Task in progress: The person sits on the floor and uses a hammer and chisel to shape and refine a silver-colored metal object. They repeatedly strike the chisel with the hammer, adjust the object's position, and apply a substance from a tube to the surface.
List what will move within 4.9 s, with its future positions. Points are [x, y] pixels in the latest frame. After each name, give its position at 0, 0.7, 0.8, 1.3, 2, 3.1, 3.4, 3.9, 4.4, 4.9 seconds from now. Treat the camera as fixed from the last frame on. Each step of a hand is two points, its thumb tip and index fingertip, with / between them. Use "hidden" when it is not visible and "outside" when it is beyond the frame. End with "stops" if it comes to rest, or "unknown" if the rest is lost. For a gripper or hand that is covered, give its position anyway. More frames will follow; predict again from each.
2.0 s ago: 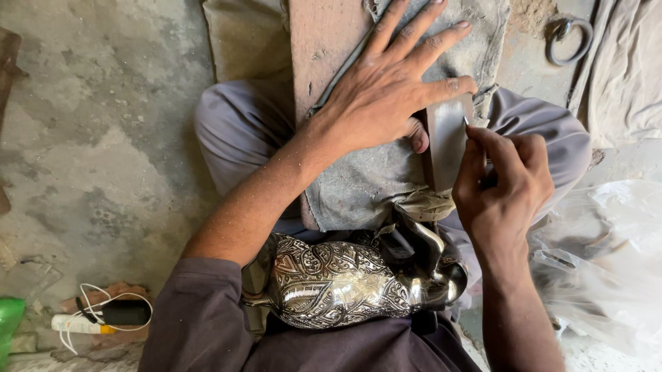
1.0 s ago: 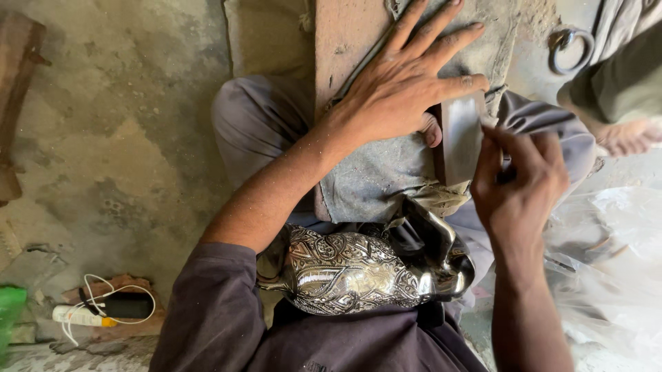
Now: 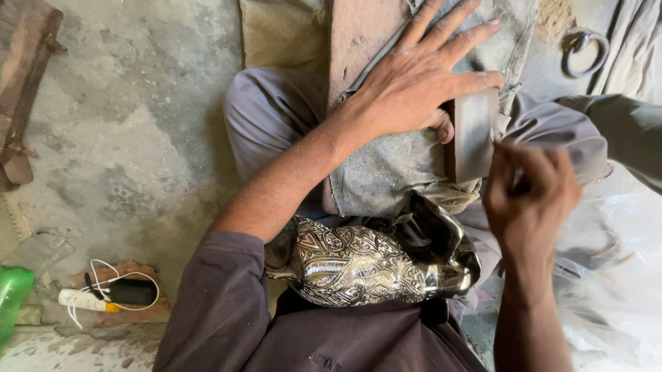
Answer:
rectangular sharpening stone: [474, 134] [206, 22] [154, 44] [163, 159] [152, 172] stops
thin metal chisel: [495, 143] [586, 213] [578, 224] [543, 301] [543, 345] [474, 284] [492, 295] [496, 323] [474, 298] [467, 312]
flat wooden mallet: hidden hidden hidden [473, 277] [473, 277] hidden hidden [612, 297] [597, 269] [573, 302]
engraved silver animal figurine: [372, 265] [372, 265] [372, 265] [372, 265] [372, 265] [393, 292] [384, 294] [332, 256] [334, 263] [332, 265]
left hand: [441, 138]/[493, 85] [214, 62]/[143, 17] [171, 83]/[107, 61] [168, 168]/[127, 168] unknown
right hand: [500, 153]/[501, 151] [579, 219]/[618, 191] [575, 230]/[610, 204] [571, 309]/[618, 309] [574, 359]/[605, 364] [441, 257]/[460, 244] [554, 312]/[563, 303] [555, 303]/[596, 288] [555, 287]/[589, 283] [588, 309]/[632, 290]

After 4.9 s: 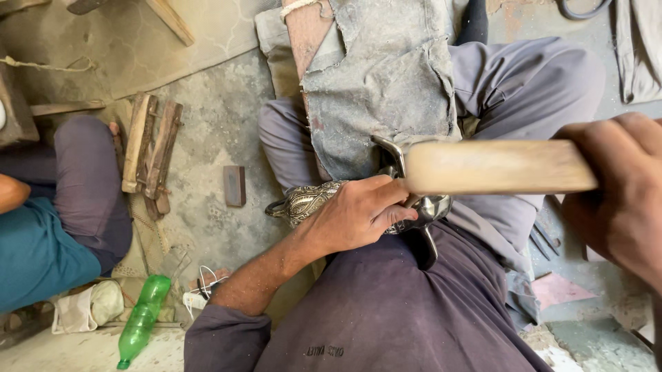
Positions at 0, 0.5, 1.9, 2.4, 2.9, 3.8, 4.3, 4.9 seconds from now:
thin metal chisel: [412, 199] [447, 216] [416, 160] [436, 169] [427, 168] [437, 176] [438, 173] [440, 179]
flat wooden mallet: [507, 167] [602, 207] [541, 123] [566, 147] [511, 162] [563, 156] [534, 149] [584, 152]
engraved silver animal figurine: [323, 197] [316, 195] [366, 223] [365, 224] [368, 224] stops
left hand: [414, 218]/[421, 189] [419, 220]/[449, 203] [418, 187]/[409, 165] [424, 201]/[436, 167] [423, 197]/[424, 166] [423, 206]/[435, 174] [425, 204]/[436, 172] [425, 205]/[441, 172]
right hand: [552, 183]/[570, 141] [546, 214]/[567, 200] [537, 187]/[542, 176] [537, 198]/[543, 184] [536, 194]/[541, 162] [540, 202]/[546, 169] [547, 181]/[562, 138] [547, 198]/[558, 168]

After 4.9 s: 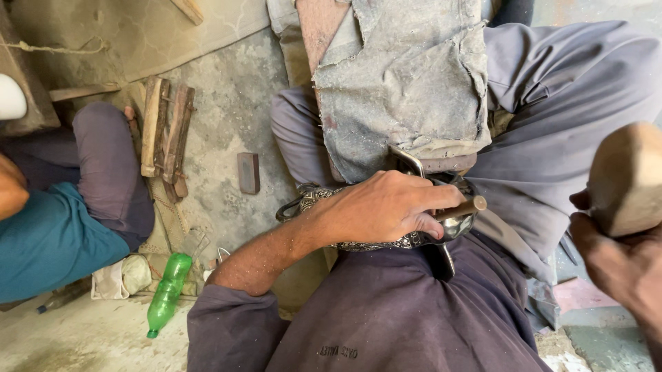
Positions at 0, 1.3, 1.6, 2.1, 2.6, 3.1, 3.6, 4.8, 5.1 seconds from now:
thin metal chisel: [460, 210] [457, 243] [484, 248] [472, 238] [468, 239] [481, 253] [481, 246] [422, 222] [408, 222]
flat wooden mallet: [626, 181] [554, 231] [595, 242] [635, 238] outside [565, 253] [590, 243] [586, 238] [586, 219]
engraved silver animal figurine: [385, 242] [352, 225] [350, 224] [349, 225] [348, 227] [348, 225] [348, 224] [416, 259] [408, 260]
left hand: [442, 237]/[461, 202] [450, 256]/[467, 224] [447, 253]/[479, 238] [449, 259]/[469, 227] [452, 259]/[472, 227] [448, 257]/[478, 239] [449, 255]/[479, 238] [440, 240]/[435, 213] [426, 238]/[414, 211]
right hand: [577, 224]/[593, 193] [599, 250]/[617, 219] [583, 246]/[622, 227] [602, 260]/[615, 222] [593, 257]/[615, 225] [586, 250]/[602, 233] [587, 256]/[603, 240] [619, 266]/[634, 250] [617, 254]/[635, 240]

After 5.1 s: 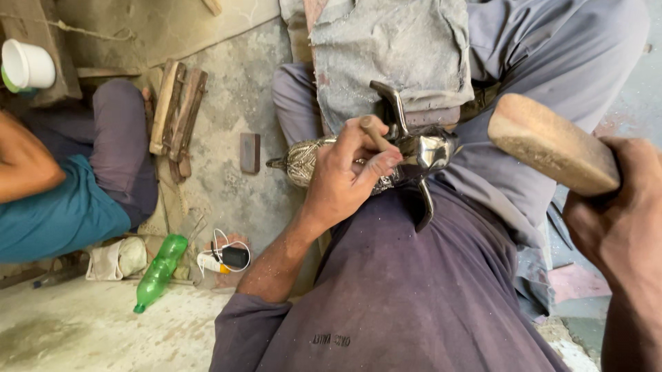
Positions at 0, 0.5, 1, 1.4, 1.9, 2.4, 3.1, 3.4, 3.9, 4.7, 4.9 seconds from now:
thin metal chisel: [378, 137] [400, 150] [416, 164] [447, 177] [410, 163] [412, 200] [413, 172] [425, 178] [439, 183] [439, 194] [430, 188]
flat wooden mallet: [556, 145] [556, 93] [535, 145] [548, 178] [538, 155] [502, 194] [545, 168] [598, 182] [518, 176] [521, 196] [631, 201]
engraved silver animal figurine: [378, 178] [328, 162] [330, 159] [318, 156] [325, 161] [349, 162] [329, 161] stops
left hand: [395, 153]/[384, 127] [409, 169]/[400, 130] [414, 183]/[416, 154] [409, 172]/[454, 167] [418, 185]/[417, 152] [412, 195]/[426, 182] [414, 191]/[419, 162] [417, 193]/[428, 165] [411, 185]/[440, 172] [409, 187]/[438, 181] [411, 189]/[434, 177]
right hand: [588, 178]/[603, 157] [553, 135]/[579, 92] [571, 180]/[576, 143] [551, 179]/[562, 161] [576, 184]/[585, 165] [546, 181]/[573, 168] [578, 183]/[591, 166] [556, 178]/[583, 159] [553, 180]/[564, 166] [555, 187]/[567, 178] [551, 186]/[565, 178]

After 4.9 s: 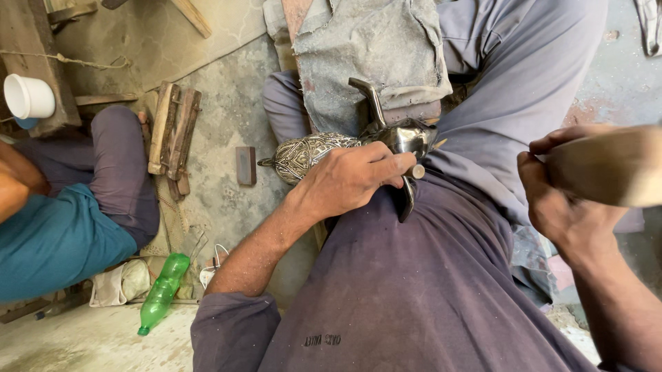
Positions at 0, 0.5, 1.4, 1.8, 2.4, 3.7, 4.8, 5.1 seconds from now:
thin metal chisel: [414, 172] [334, 106] [399, 84] [402, 93] [346, 71] [325, 103] stops
flat wooden mallet: [605, 165] [594, 116] [510, 28] [483, 68] [518, 38] outside [356, 12] outside
engraved silver animal figurine: [317, 153] [341, 151] [339, 159] [342, 157] [341, 128] [299, 149] stops
left hand: [397, 175]/[416, 160] [355, 120]/[341, 98] [393, 113]/[400, 86] [397, 117]/[404, 90] [361, 89]/[350, 53] [344, 102]/[329, 108] [346, 102]/[331, 102] [343, 101]/[330, 100]
right hand: [529, 160]/[542, 151] [531, 142]/[555, 125] [507, 89]/[533, 57] [520, 84]/[515, 48] [533, 79]/[536, 40] outside outside outside

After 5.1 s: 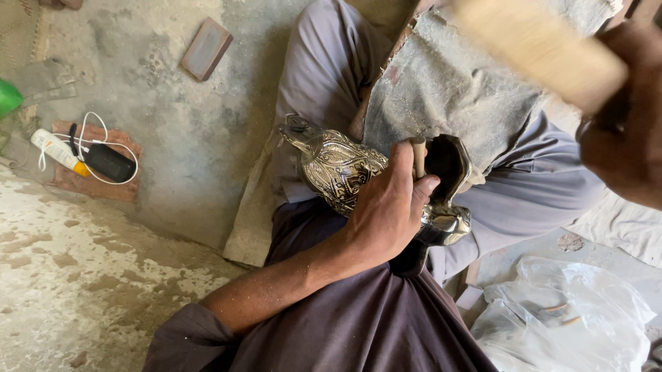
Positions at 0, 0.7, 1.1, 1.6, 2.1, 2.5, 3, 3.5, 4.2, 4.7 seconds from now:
thin metal chisel: [419, 159] [423, 162] [422, 162] [423, 169] [423, 172] [425, 177] [425, 161] [410, 203] [410, 214] [418, 205]
flat wooden mallet: [540, 50] [521, 112] [597, 38] [529, 138] [544, 116] [527, 148] [550, 93] [540, 183] [525, 191] [586, 156]
engraved silver animal figurine: [348, 172] [349, 173] [347, 175] [348, 176] [346, 176] [347, 175] [346, 176] [355, 183] stops
left hand: [436, 180]/[420, 160] [437, 181]/[421, 161] [437, 183]/[422, 161] [437, 186]/[423, 167] [437, 191]/[421, 175] [437, 198]/[426, 173] [441, 182]/[425, 160] [429, 220]/[418, 199] [431, 222]/[425, 195] [432, 222]/[424, 200]
right hand: [598, 126]/[561, 83] [602, 128]/[568, 87] [622, 127]/[577, 92] [623, 145]/[584, 109] [621, 169]/[590, 132] [617, 188]/[591, 149] [612, 165]/[595, 125] [643, 203]/[625, 142] [638, 214]/[601, 158] [621, 220]/[598, 177]

